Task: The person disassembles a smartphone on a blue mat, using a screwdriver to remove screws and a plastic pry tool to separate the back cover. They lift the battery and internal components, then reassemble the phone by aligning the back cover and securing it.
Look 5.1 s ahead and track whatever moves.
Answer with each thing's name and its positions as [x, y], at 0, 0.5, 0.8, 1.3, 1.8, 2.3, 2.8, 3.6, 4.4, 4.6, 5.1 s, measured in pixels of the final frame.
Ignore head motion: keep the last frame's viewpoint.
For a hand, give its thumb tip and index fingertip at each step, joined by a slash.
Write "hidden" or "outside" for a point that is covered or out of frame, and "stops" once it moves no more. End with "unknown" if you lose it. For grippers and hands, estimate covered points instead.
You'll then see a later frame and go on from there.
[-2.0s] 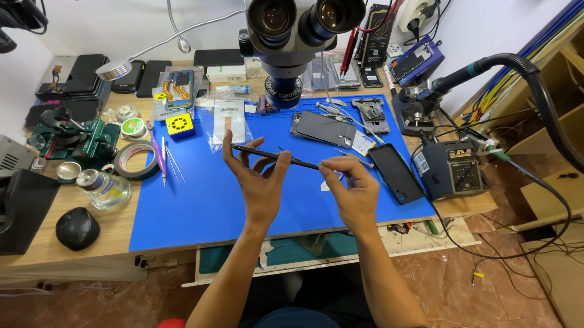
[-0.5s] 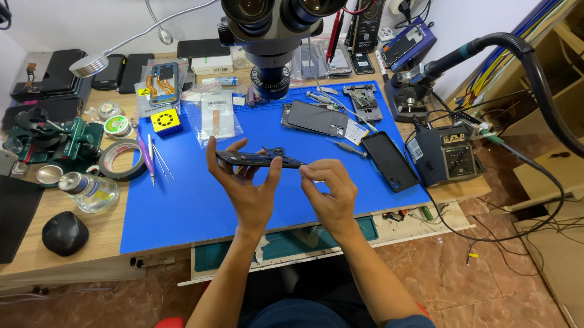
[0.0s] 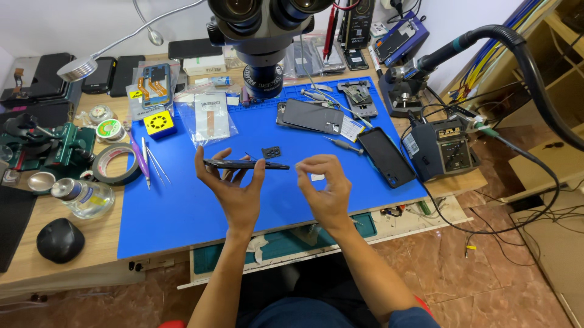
black smartphone: [247, 165] [240, 168] [240, 177] [238, 177] [234, 174] [225, 166] [202, 174] [206, 172] [202, 172] [199, 173] [195, 177]
SIM card tray: hidden hidden hidden hidden [258, 177] [266, 165] [249, 163] stops
left hand: [263, 161]/[200, 148] [255, 164]/[191, 153] [260, 175]/[196, 163] [258, 178]/[200, 160] [254, 175]/[194, 163] [247, 163]/[188, 156] [213, 167]/[155, 175] [216, 167]/[162, 167] [215, 167]/[160, 167] [209, 168]/[153, 173] [199, 171]/[147, 182]
right hand: [299, 166]/[300, 165] [279, 173]/[279, 166] [276, 179]/[276, 180] [273, 183]/[275, 183] [270, 181]/[272, 181] [276, 167]/[278, 166] [289, 188]/[290, 180] [288, 153]/[288, 150] [290, 86]/[296, 89] [270, 144]/[266, 125] [266, 186]/[275, 149]

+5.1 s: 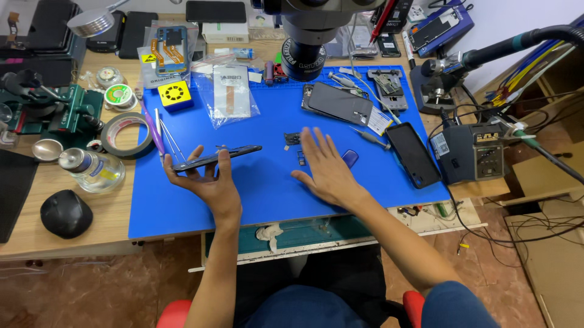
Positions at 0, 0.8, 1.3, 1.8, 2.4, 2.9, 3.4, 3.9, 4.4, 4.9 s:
black smartphone: [217, 158] [218, 160] [219, 160] [217, 161] [220, 162] [220, 163] [220, 164] [222, 164] [230, 164] [263, 157]
small black cover plate: [293, 138] [282, 139] [278, 131] [278, 131] [278, 131] [269, 129] [272, 121] [288, 138] stops
left hand: [222, 152]/[166, 159] [221, 152]/[170, 160] [223, 154]/[168, 160] [221, 155]/[170, 163] [222, 156]/[173, 162] [223, 158]/[173, 162] [224, 158]/[171, 162] [227, 159]/[174, 163] [232, 161]/[182, 157] [279, 155]/[217, 130]
right hand: [290, 174]/[301, 135] [260, 158]/[290, 132] [272, 170]/[298, 139] [273, 155]/[290, 123] [268, 181]/[291, 147] [270, 123]/[263, 116] [275, 123]/[276, 115] [273, 141]/[280, 109] [288, 136]/[281, 124] [329, 161]/[341, 149]

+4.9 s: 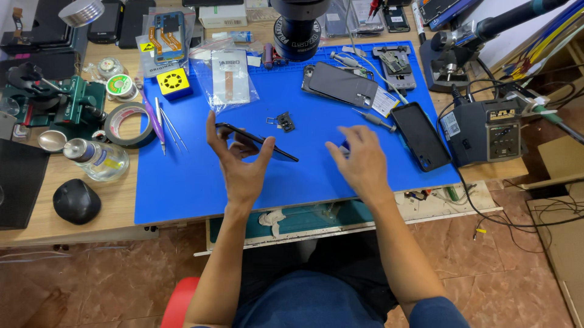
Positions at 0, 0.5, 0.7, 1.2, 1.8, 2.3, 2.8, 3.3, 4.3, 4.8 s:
black smartphone: [256, 141] [263, 141] [262, 141] [262, 141] [255, 142] [244, 143] [242, 148] [260, 147] [289, 143] [295, 147]
blue pry tool with white tip: [345, 149] [327, 156] [317, 160] [317, 161] [304, 161] [281, 168] [268, 165] [281, 162] [324, 166] [332, 152]
left hand: [272, 140]/[208, 115] [273, 135]/[228, 113] [271, 133]/[229, 114] [274, 134]/[229, 115] [266, 135]/[224, 120] [238, 134]/[220, 131] [235, 141]/[232, 133] [260, 150]/[261, 133] [311, 147]/[314, 141] [313, 149]/[316, 141]
right hand: [327, 144]/[340, 132] [315, 157]/[316, 153] [304, 159]/[304, 155] [306, 157]/[306, 155] [292, 155]/[293, 153] [269, 159]/[269, 156] [256, 156]/[256, 155] [266, 152]/[270, 150] [316, 155]/[314, 154] [322, 146]/[316, 147]

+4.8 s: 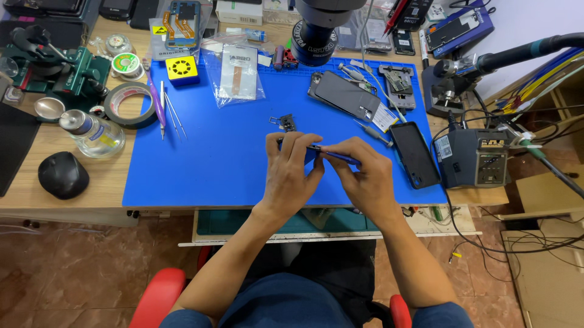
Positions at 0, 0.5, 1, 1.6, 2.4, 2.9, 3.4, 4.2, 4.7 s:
black smartphone: [299, 149] [299, 148] [308, 153] [269, 172] [283, 167] stops
blue pry tool with white tip: [339, 157] [327, 173] [338, 176] [352, 167] [343, 161] stops
small grey screwdriver: [373, 133] [373, 133] [373, 133] [373, 133] [370, 129] [312, 135] [310, 134] [307, 128] [325, 121]
left hand: [317, 153]/[322, 146] [319, 151]/[316, 150] [322, 161]/[305, 143] [246, 137]/[292, 118] [269, 137]/[291, 128] [272, 137]/[292, 135] [272, 135]/[292, 132] [273, 134]/[293, 136] [271, 140]/[288, 133]
right hand: [327, 151]/[321, 150] [326, 159]/[314, 152] [324, 162]/[320, 160] [342, 158]/[345, 157] [367, 134]/[374, 129] [312, 136]/[312, 133] [307, 133]/[310, 133] [304, 133]/[302, 120] [326, 124]/[326, 119]

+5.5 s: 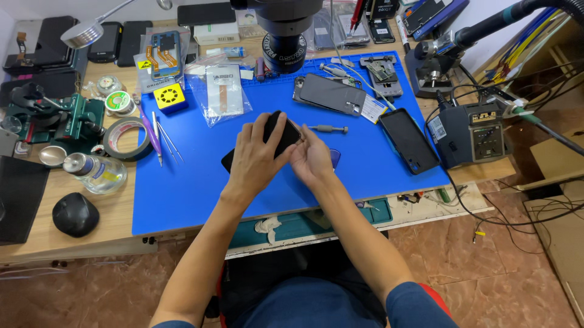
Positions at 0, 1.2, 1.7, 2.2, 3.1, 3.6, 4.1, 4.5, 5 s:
black smartphone: [265, 142] [262, 144] [263, 149] [270, 163] [257, 139] [262, 138] [266, 139] [275, 143] [271, 140]
left hand: [293, 143]/[283, 113] [244, 120]/[274, 110] [239, 126]/[269, 114] [253, 120]/[289, 140] [272, 133]/[254, 119] [286, 141]/[257, 118] [281, 143]/[257, 115] [292, 146]/[253, 107] [291, 147]/[243, 103]
right hand: [302, 120]/[282, 115] [292, 125]/[286, 115] [271, 159]/[273, 152] [283, 137]/[284, 132] [283, 156]/[280, 153] [291, 155]/[288, 154] [291, 145]/[283, 141] [287, 133]/[280, 117] [292, 143]/[283, 126]

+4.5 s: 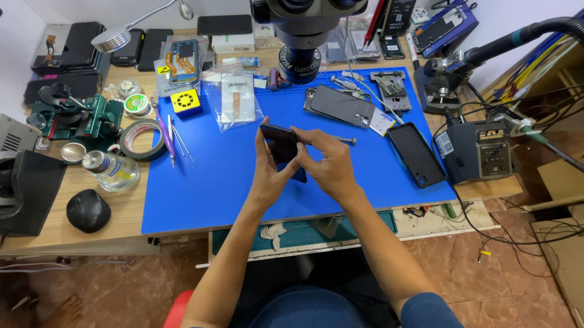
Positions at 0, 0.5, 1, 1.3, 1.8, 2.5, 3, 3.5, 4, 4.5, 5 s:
black smartphone: [284, 151] [280, 148] [279, 147] [280, 148] [277, 148] [278, 155] [277, 159] [280, 165] [282, 162] [289, 154] [291, 156]
left hand: [300, 155]/[264, 116] [299, 156]/[255, 112] [298, 159]/[255, 115] [298, 162]/[259, 118] [290, 164]/[261, 115] [287, 170]/[293, 130] [284, 173]/[303, 138] [284, 182]/[296, 137] [278, 155]/[250, 128] [291, 134]/[279, 113] [280, 128]/[279, 116]
right hand: [297, 142]/[290, 127] [301, 152]/[293, 136] [299, 151]/[293, 143] [298, 139]/[289, 122] [301, 142]/[294, 135] [312, 167]/[307, 159] [311, 154]/[306, 142] [315, 159]/[308, 154] [318, 167]/[308, 161] [307, 158]/[302, 141] [283, 124]/[281, 99]

